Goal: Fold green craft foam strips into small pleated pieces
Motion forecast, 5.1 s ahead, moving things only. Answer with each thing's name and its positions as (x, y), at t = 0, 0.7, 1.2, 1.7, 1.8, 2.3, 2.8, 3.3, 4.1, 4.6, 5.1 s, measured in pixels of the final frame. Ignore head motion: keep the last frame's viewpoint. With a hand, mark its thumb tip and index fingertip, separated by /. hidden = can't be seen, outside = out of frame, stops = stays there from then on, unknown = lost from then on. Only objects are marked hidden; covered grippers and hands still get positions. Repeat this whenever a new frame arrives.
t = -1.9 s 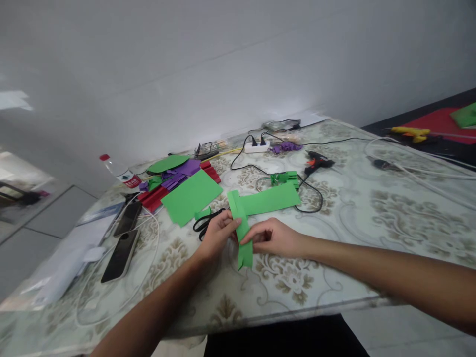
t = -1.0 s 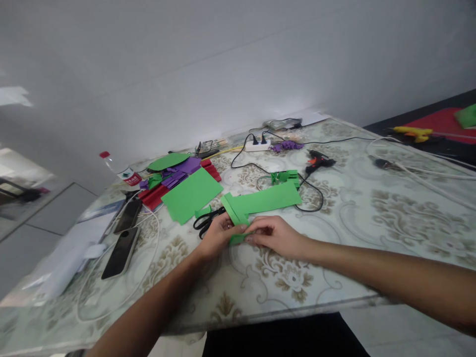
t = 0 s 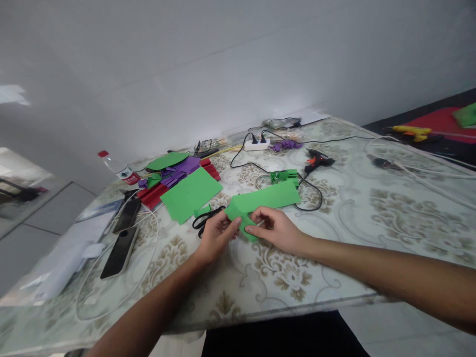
small green foam strip: (243, 220) (251, 229) (253, 233) (254, 238) (254, 238) (253, 239) (254, 239) (255, 240) (255, 240) (258, 241) (259, 242)
left hand: (243, 220)/(239, 223) (245, 225)/(240, 212) (246, 225)/(246, 216) (246, 225)/(245, 216) (246, 225)/(246, 218) (246, 225)/(246, 219) (247, 226)/(246, 217) (247, 226)/(246, 220) stops

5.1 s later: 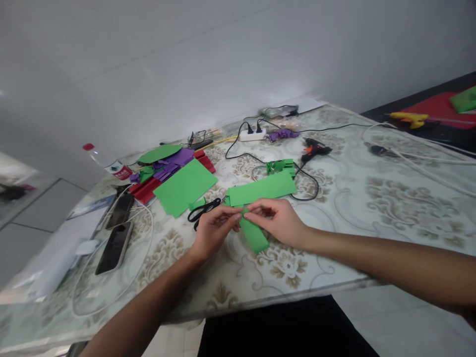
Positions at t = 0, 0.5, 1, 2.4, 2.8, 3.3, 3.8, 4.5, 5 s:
small green foam strip: (253, 233) (257, 223) (259, 224) (236, 211) (236, 211) (233, 206) (235, 207) (235, 209) (232, 206)
left hand: (241, 216)/(241, 212) (244, 223)/(242, 208) (243, 223)/(243, 217) (222, 203)/(223, 207) (219, 205)/(223, 208) (216, 201)/(219, 204) (218, 202)/(220, 204) (220, 207)/(223, 207) (214, 202)/(216, 204)
right hand: (244, 216)/(245, 213) (245, 210)/(245, 208) (245, 212)/(244, 210) (243, 213)/(251, 210) (244, 216)/(251, 215) (244, 211)/(246, 200) (244, 208)/(246, 206) (244, 210)/(254, 208) (249, 208)/(250, 201)

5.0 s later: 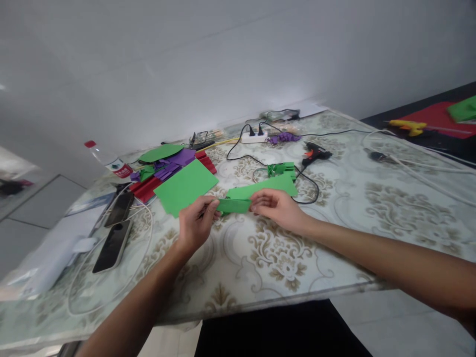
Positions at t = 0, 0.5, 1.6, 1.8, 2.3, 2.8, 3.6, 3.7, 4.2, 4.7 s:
small green foam strip: (234, 206) (236, 207) (237, 207) (239, 209) (245, 221) (237, 209) (239, 237) (238, 234) (240, 245) (243, 251)
left hand: (216, 202)/(218, 204) (218, 203)/(220, 205) (222, 200)/(222, 206) (224, 202)/(224, 208) (235, 212)/(234, 220) (226, 204)/(223, 211) (242, 225)/(235, 234) (241, 223)/(234, 232) (243, 225)/(240, 229) (243, 227)/(239, 232)
right hand: (250, 209)/(251, 202) (248, 208)/(251, 206) (246, 210)/(255, 216) (245, 212)/(249, 216) (241, 223)/(252, 228) (247, 209)/(255, 210) (242, 220)/(249, 221) (244, 215)/(248, 219) (242, 226)/(246, 229) (241, 232)/(247, 233)

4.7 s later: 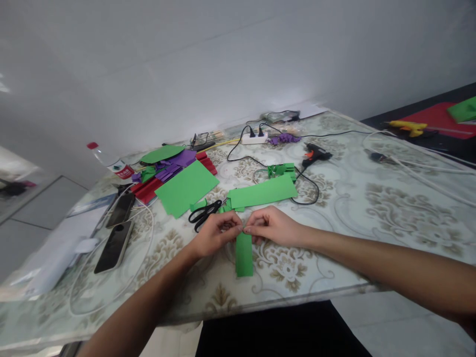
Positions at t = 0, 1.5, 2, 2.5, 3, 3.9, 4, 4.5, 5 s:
small green foam strip: (244, 252) (246, 254) (241, 254) (242, 247) (241, 251) (252, 244) (252, 244) (252, 241) (255, 242)
right hand: (242, 234)/(247, 234) (241, 235)/(248, 233) (246, 234)/(249, 232) (244, 225)/(248, 225) (249, 229)/(251, 229) (243, 224)/(251, 222) (242, 223)/(251, 221) (242, 236)/(242, 232) (242, 237)/(241, 235)

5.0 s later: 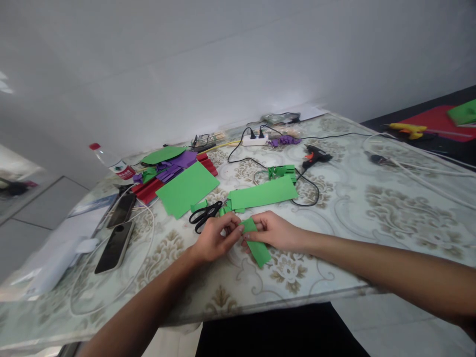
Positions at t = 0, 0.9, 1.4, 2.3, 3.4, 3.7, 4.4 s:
small green foam strip: (256, 243) (252, 235) (252, 235) (248, 233) (248, 230) (249, 234) (253, 243)
left hand: (242, 229)/(240, 231) (238, 221)/(234, 227) (243, 228)/(235, 232) (244, 229)/(233, 233) (235, 217)/(229, 224) (238, 219)/(231, 225) (221, 223)/(227, 229)
right hand: (243, 238)/(242, 236) (243, 239)/(244, 238) (243, 239)/(243, 237) (243, 244)/(247, 241) (242, 227)/(244, 229) (244, 218)/(241, 216) (245, 221)/(244, 221)

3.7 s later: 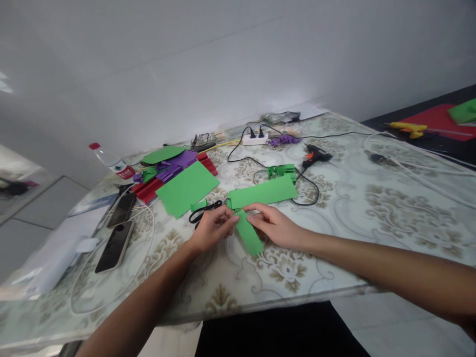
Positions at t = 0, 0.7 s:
small green foam strip: (248, 233) (252, 242)
left hand: (238, 218)/(231, 225) (220, 223)/(226, 228)

